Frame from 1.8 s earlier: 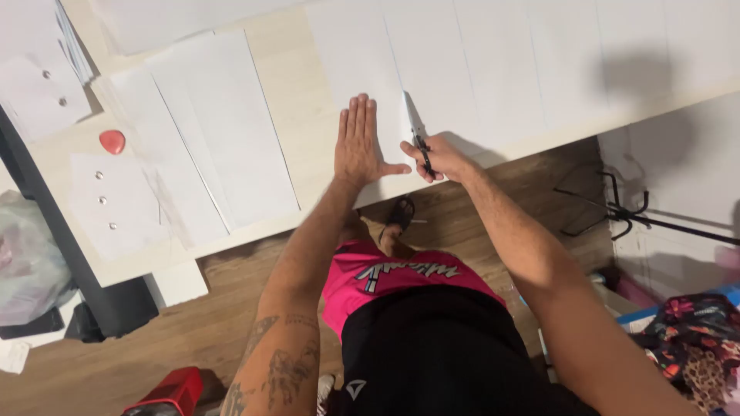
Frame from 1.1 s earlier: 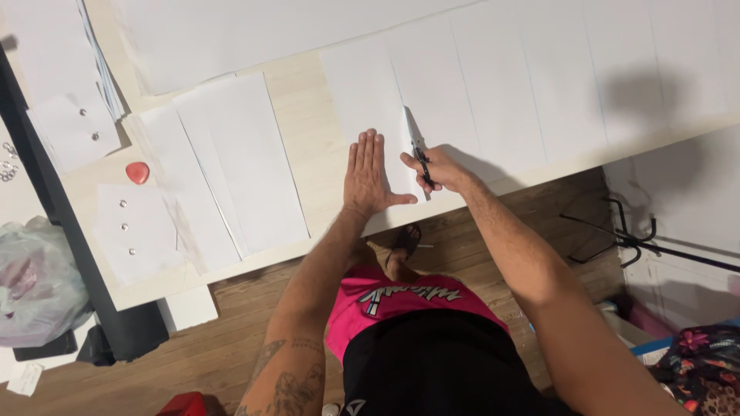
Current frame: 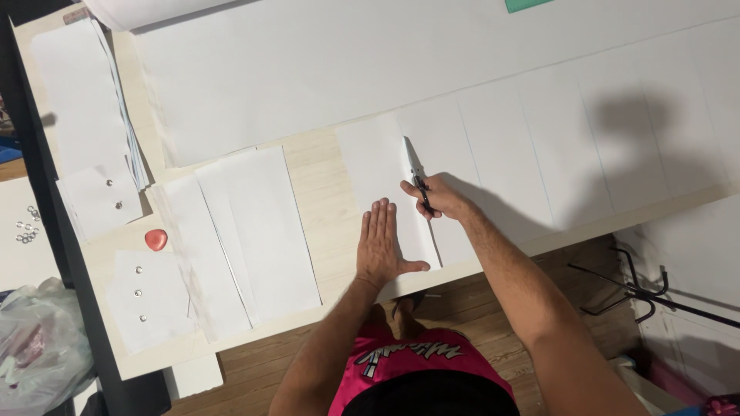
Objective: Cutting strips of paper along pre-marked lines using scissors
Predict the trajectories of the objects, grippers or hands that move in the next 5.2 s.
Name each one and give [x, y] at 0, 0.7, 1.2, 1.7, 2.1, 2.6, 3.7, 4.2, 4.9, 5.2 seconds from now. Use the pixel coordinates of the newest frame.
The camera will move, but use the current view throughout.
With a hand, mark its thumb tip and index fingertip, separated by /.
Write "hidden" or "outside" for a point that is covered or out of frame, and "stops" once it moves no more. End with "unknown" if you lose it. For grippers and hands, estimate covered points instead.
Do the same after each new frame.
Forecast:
black-handled scissors: [417, 180] [407, 156] [402, 144] [465, 218] [464, 210] [446, 197] [455, 188] [499, 234] [521, 297] [516, 288]
long lined paper sheet: [578, 144] [578, 144] [578, 144] [576, 148] [588, 134] [585, 139] [576, 146] [575, 161] stops
white paper strip: [379, 188] [379, 188] [379, 188] [377, 219] [384, 236] [345, 223] [297, 188] [413, 282] stops
left hand: [434, 269]/[391, 206] [431, 267]/[388, 205] [429, 267]/[387, 204] [416, 299]/[377, 231] [397, 309]/[388, 272] [252, 271]/[252, 244] [226, 217]/[239, 212] [397, 271]/[387, 248] [456, 259]/[426, 221] [460, 264]/[427, 223]
right hand: [396, 183]/[419, 206] [387, 159]/[407, 180] [383, 146]/[403, 167] [448, 223]/[459, 239] [441, 227]/[461, 201] [435, 222]/[453, 199] [433, 208]/[450, 196] [474, 244]/[477, 242] [517, 309]/[518, 330] [509, 305]/[501, 306]

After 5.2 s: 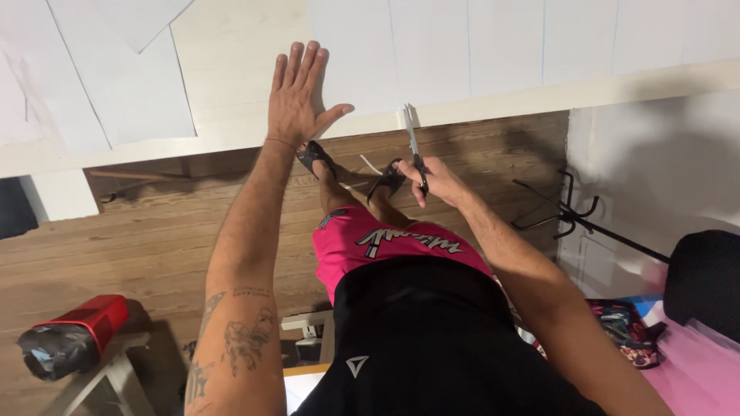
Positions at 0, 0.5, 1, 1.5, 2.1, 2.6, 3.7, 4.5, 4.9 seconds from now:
black-handled scissors: [415, 153] [413, 145] [407, 140] [407, 141] [406, 143] [406, 139] [406, 130] [406, 122] [405, 116]
left hand: [351, 107]/[322, 49] [352, 107]/[322, 48] [350, 106]/[322, 47] [350, 107]/[322, 49] [351, 107]/[321, 48] [350, 107]/[320, 47] [380, 72]/[344, 29] stops
right hand: [400, 168]/[397, 173] [397, 160]/[404, 171] [396, 156]/[395, 170] [393, 159]/[391, 167] [390, 161]/[397, 172] [387, 157]/[398, 169] [390, 146]/[392, 162] [390, 135]/[389, 146] [388, 128]/[393, 141]

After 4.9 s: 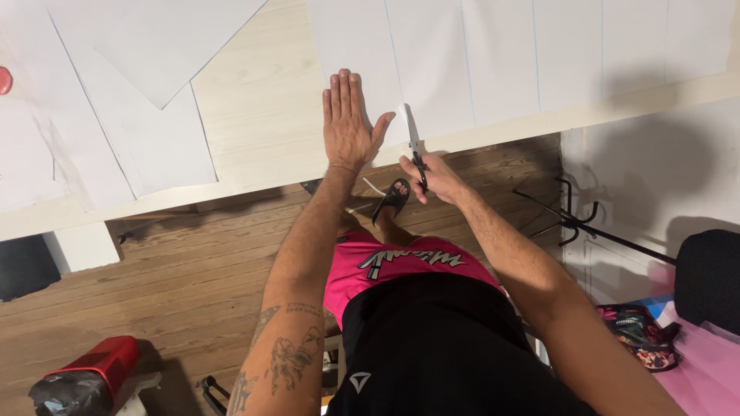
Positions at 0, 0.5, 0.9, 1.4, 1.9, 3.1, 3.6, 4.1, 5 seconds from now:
black-handled scissors: [415, 150] [414, 142] [413, 137] [410, 129] [413, 131] [413, 119] [411, 108] [404, 89] [399, 58]
right hand: [401, 164]/[404, 173] [399, 155]/[399, 163] [397, 148]/[400, 153] [395, 138]/[397, 149] [399, 140]/[400, 155] [397, 128]/[404, 137] [390, 114]/[393, 127] [377, 88]/[402, 122] [371, 57]/[398, 91]

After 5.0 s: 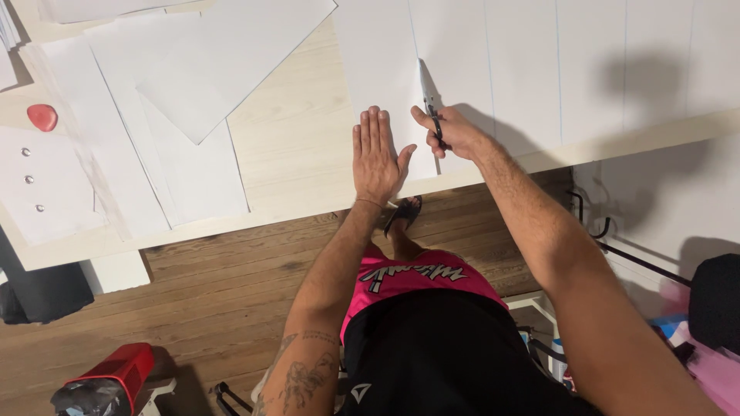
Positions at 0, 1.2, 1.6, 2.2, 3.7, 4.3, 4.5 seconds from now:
black-handled scissors: [431, 107] [425, 59] [422, 40] [419, 17] [550, 208] [461, 183] [398, 179]
white paper strip: [384, 81] [384, 81] [384, 81] [384, 81] [345, 132] [254, 203] [244, 227]
left hand: [417, 147]/[382, 112] [417, 144]/[384, 110] [417, 144]/[384, 110] [416, 142]/[384, 110] [355, 223]/[369, 198] [223, 265]/[220, 268] [192, 276]/[192, 277]
right hand: [405, 107]/[428, 136] [398, 56]/[423, 85] [396, 37]/[422, 67] [395, 17]/[411, 37] [535, 218]/[537, 241] [458, 209]/[456, 201] [389, 199]/[402, 202]

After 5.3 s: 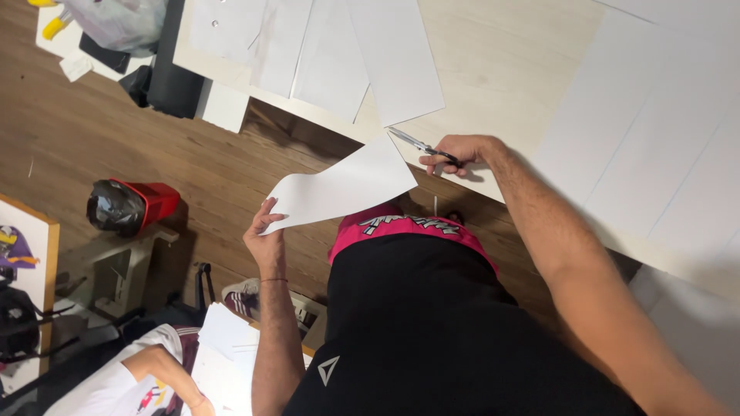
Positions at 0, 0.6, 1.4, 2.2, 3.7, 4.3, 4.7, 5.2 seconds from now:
black-handled scissors: [425, 148] [444, 148] [516, 195] [500, 203] [524, 213] [573, 287] [560, 272] [538, 258]
white paper strip: [391, 46] [391, 46] [391, 46] [377, 28] [330, 5] [426, 108] stops
white paper strip: [345, 185] [322, 202] outside [410, 48] [330, 12] [399, 97] stops
left hand: [290, 215]/[283, 217] [286, 215]/[274, 209] outside [403, 144]/[411, 109] [336, 124]/[343, 101] [502, 192]/[500, 160] [530, 198]/[538, 153] [513, 199]/[523, 152]
right hand: [419, 162]/[429, 173] [447, 170]/[458, 169] [499, 212]/[497, 217] [478, 215]/[475, 229] [499, 224]/[494, 232] [523, 288]/[534, 299] [550, 275]/[530, 281] [527, 262]/[506, 266]

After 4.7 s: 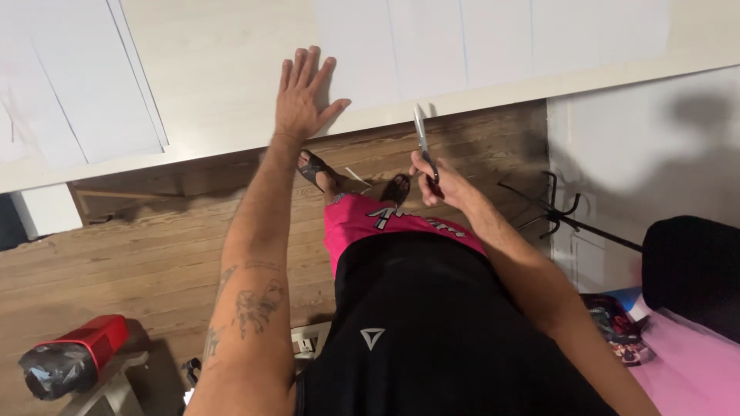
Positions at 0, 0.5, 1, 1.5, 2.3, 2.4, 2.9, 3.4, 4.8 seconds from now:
black-handled scissors: [424, 150] [400, 151] [396, 146] [394, 142] [390, 140] [389, 138] [388, 138] [389, 133] [389, 120]
left hand: [348, 100]/[331, 54] [332, 110]/[317, 62] [331, 109]/[316, 61] [331, 109]/[315, 62] [330, 109]/[313, 62] [330, 109]/[314, 62] [359, 67]/[329, 32] [361, 67]/[331, 33] [371, 86]/[352, 43]
right hand: [415, 158]/[409, 176] [388, 160]/[384, 177] [382, 158]/[381, 171] [378, 157]/[381, 169] [375, 151]/[378, 169] [374, 150]/[380, 168] [371, 148]/[385, 165] [372, 144]/[376, 164] [373, 131]/[387, 157]

